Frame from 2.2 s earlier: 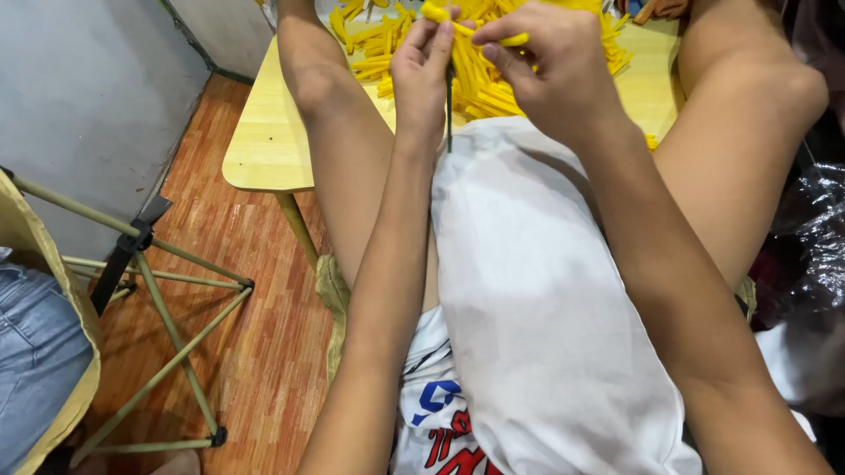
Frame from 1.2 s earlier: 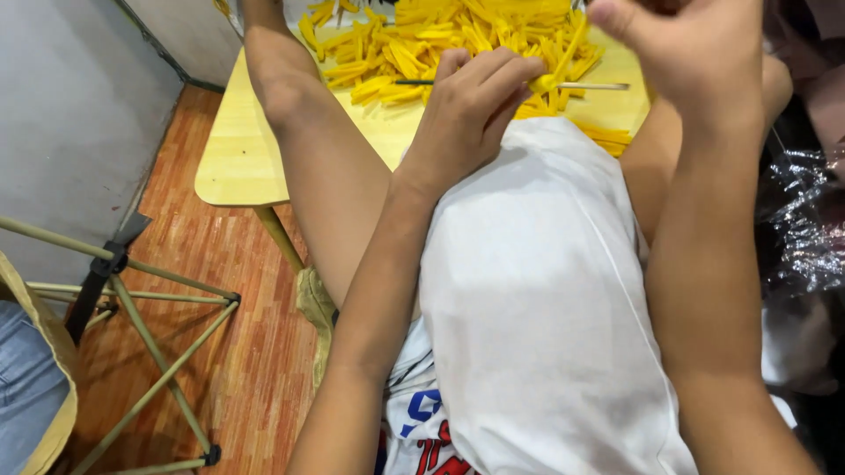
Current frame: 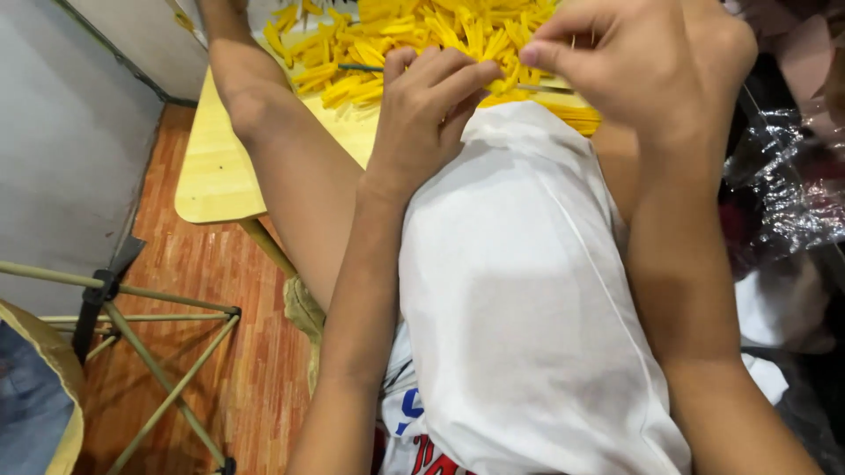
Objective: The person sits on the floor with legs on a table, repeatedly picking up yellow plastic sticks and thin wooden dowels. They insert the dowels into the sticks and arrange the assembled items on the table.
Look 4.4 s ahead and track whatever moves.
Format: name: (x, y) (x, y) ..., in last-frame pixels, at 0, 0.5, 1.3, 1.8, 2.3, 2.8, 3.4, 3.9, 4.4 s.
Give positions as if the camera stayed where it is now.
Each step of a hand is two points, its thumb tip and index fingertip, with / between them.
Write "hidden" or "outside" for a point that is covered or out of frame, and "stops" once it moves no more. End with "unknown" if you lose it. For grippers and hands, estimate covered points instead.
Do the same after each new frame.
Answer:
thin wooden dowel with green end: (456, 79) (466, 77) (482, 100) (487, 95) (438, 81) (514, 64) (523, 75) (478, 109) (453, 28)
yellow pipe cleaner: (510, 79) (516, 85) (505, 88) (512, 85) (506, 69) (512, 60) (518, 78) (509, 102) (448, 29)
left hand: (481, 85)/(498, 79) (489, 82)/(505, 74) (490, 100)/(500, 78) (493, 99)/(505, 71) (471, 73)/(492, 60) (496, 69)/(505, 57) (507, 93)/(507, 95) (502, 112)/(499, 107) (454, 50)/(445, 35)
right hand: (532, 41)/(543, 54) (542, 54)/(549, 49) (552, 57)/(544, 28) (549, 47)/(549, 51) (531, 73)/(545, 81) (538, 71)/(541, 51) (535, 70)/(547, 69) (524, 108)/(523, 109) (454, 75)/(463, 62)

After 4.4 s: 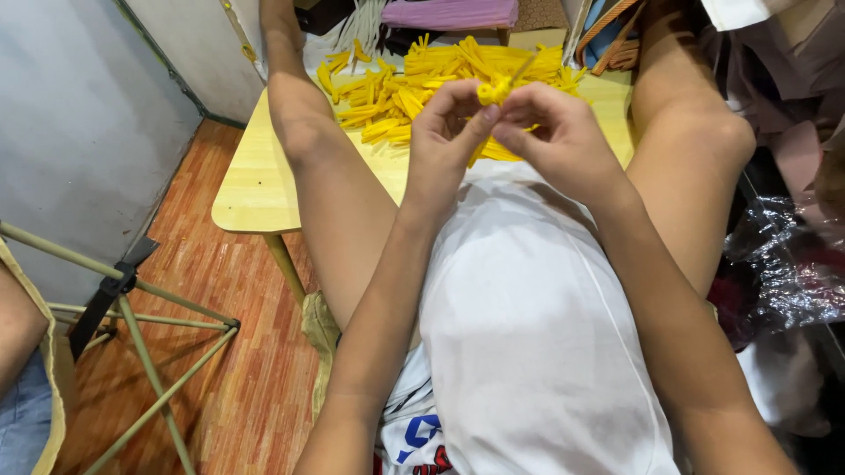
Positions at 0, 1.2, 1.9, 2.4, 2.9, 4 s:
thin wooden dowel with green end: (496, 92) (485, 68) (498, 133) (531, 123) (600, 79) (509, 143)
yellow pipe cleaner: hidden hidden hidden hidden (570, 35) (384, 123)
left hand: (496, 110)/(490, 97) (474, 89)/(475, 98) (454, 132)/(459, 136) (446, 123)/(447, 121) (461, 122)/(452, 116) (290, 98)/(303, 71)

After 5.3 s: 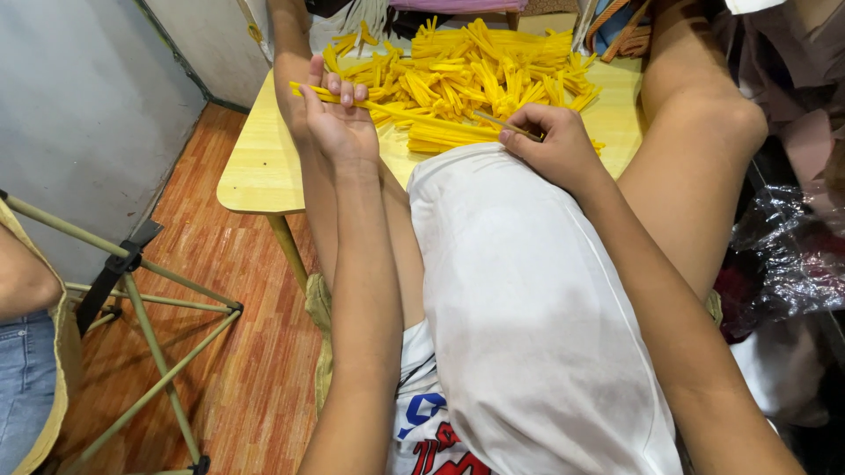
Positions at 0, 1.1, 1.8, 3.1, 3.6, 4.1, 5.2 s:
thin wooden dowel with green end: (522, 132) (521, 132) (525, 139) (527, 136) (525, 138) (534, 139) (554, 97)
yellow pipe cleaner: (396, 112) (396, 114) (396, 117) (396, 117) (397, 116) (400, 118) (518, 91)
left hand: (301, 84)/(318, 58) (300, 86)/(312, 54) (291, 84)/(306, 57) (295, 87)/(304, 57) (297, 82)/(307, 63) (286, 87)/(297, 80) (504, 89)/(493, 116)
right hand: (503, 136)/(507, 139) (504, 137)/(509, 141) (503, 146)/(503, 149) (510, 141)/(505, 140) (503, 146)/(507, 150) (510, 139)/(516, 162) (523, 89)/(527, 84)

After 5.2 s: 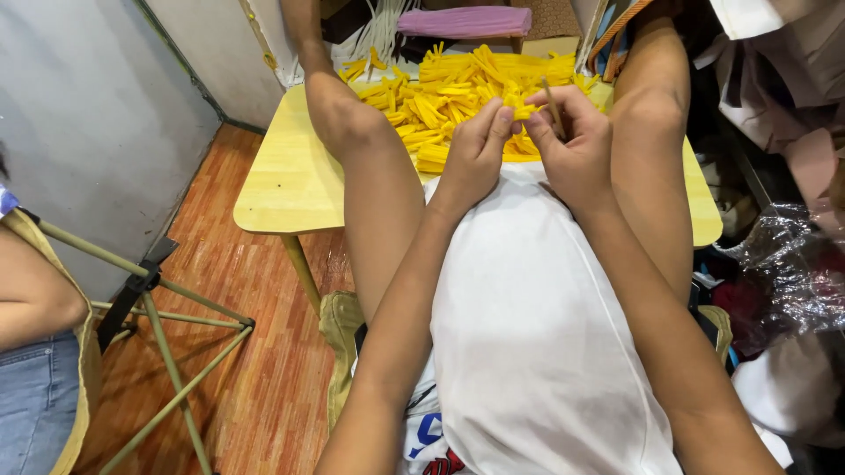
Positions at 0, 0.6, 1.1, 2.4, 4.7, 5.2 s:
thin wooden dowel with green end: (557, 119) (563, 135) (570, 134) (563, 156) hidden hidden
yellow pipe cleaner: (522, 113) (527, 135) (528, 126) (484, 105) (483, 135) (486, 136)
left hand: (508, 113)/(498, 138) (519, 120)/(524, 150) (519, 121)/(531, 148) (451, 79)/(469, 80) (476, 138)/(491, 149) (478, 137)/(493, 148)
right hand: (527, 112)/(531, 107) (536, 121)/(540, 123) (537, 121)/(537, 115) (528, 139)/(526, 145) unknown

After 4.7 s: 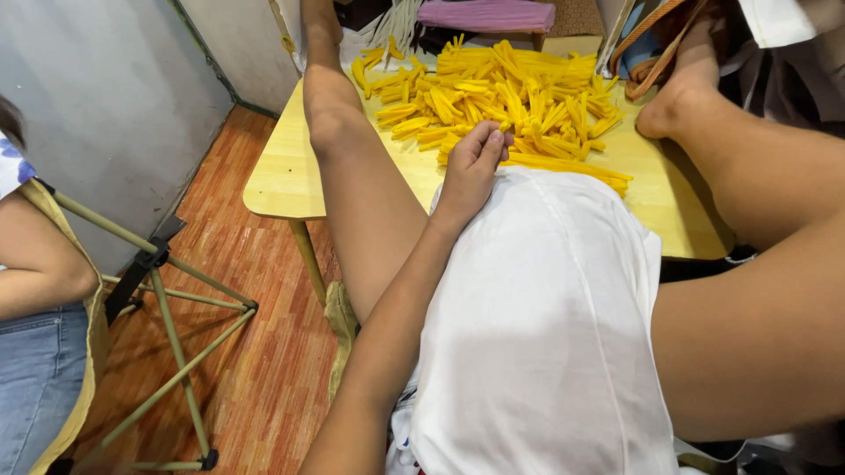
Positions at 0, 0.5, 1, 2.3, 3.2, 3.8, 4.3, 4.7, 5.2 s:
thin wooden dowel with green end: hidden hidden hidden (614, 119) (593, 129) (566, 144) (590, 155) (577, 138) (573, 140)
yellow pipe cleaner: (504, 128) (508, 129) (507, 124) (558, 135) (560, 130) (506, 100) (558, 125) (395, 81) hidden
left hand: (497, 130)/(512, 142) (500, 129)/(514, 142) (499, 118)/(513, 128) (557, 114)/(558, 137) (556, 128)/(556, 151) (511, 99)/(516, 90) (550, 122)/(554, 120) (402, 87)/(416, 99) (498, 120)/(482, 138)

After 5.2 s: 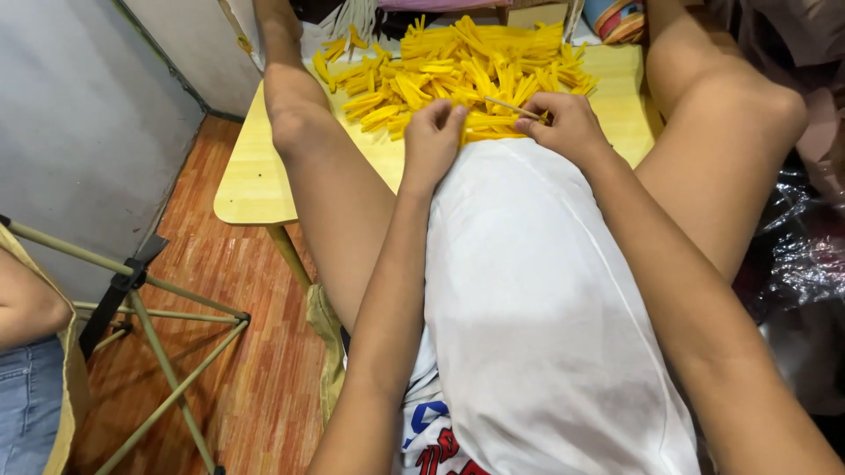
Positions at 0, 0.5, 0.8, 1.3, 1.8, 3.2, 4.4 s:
thin wooden dowel with green end: (541, 119) (646, 61) (547, 100) (546, 101) (535, 110) (628, 76) (599, 74)
yellow pipe cleaner: hidden (633, 17) (466, 48) (489, 99) (452, 95) (559, 129) (535, 143)
left hand: (461, 106)/(447, 126) (455, 101)/(447, 120) (460, 93)/(463, 97) (482, 109)/(498, 98) (476, 98)/(474, 110) (507, 120)/(481, 150) (476, 107)/(494, 113)
right hand: (515, 125)/(523, 125) (615, 49)/(613, 62) (521, 88)/(532, 99) (519, 91)/(515, 86) (511, 112)/(507, 96) (577, 63)/(582, 53) (571, 49)/(575, 67)

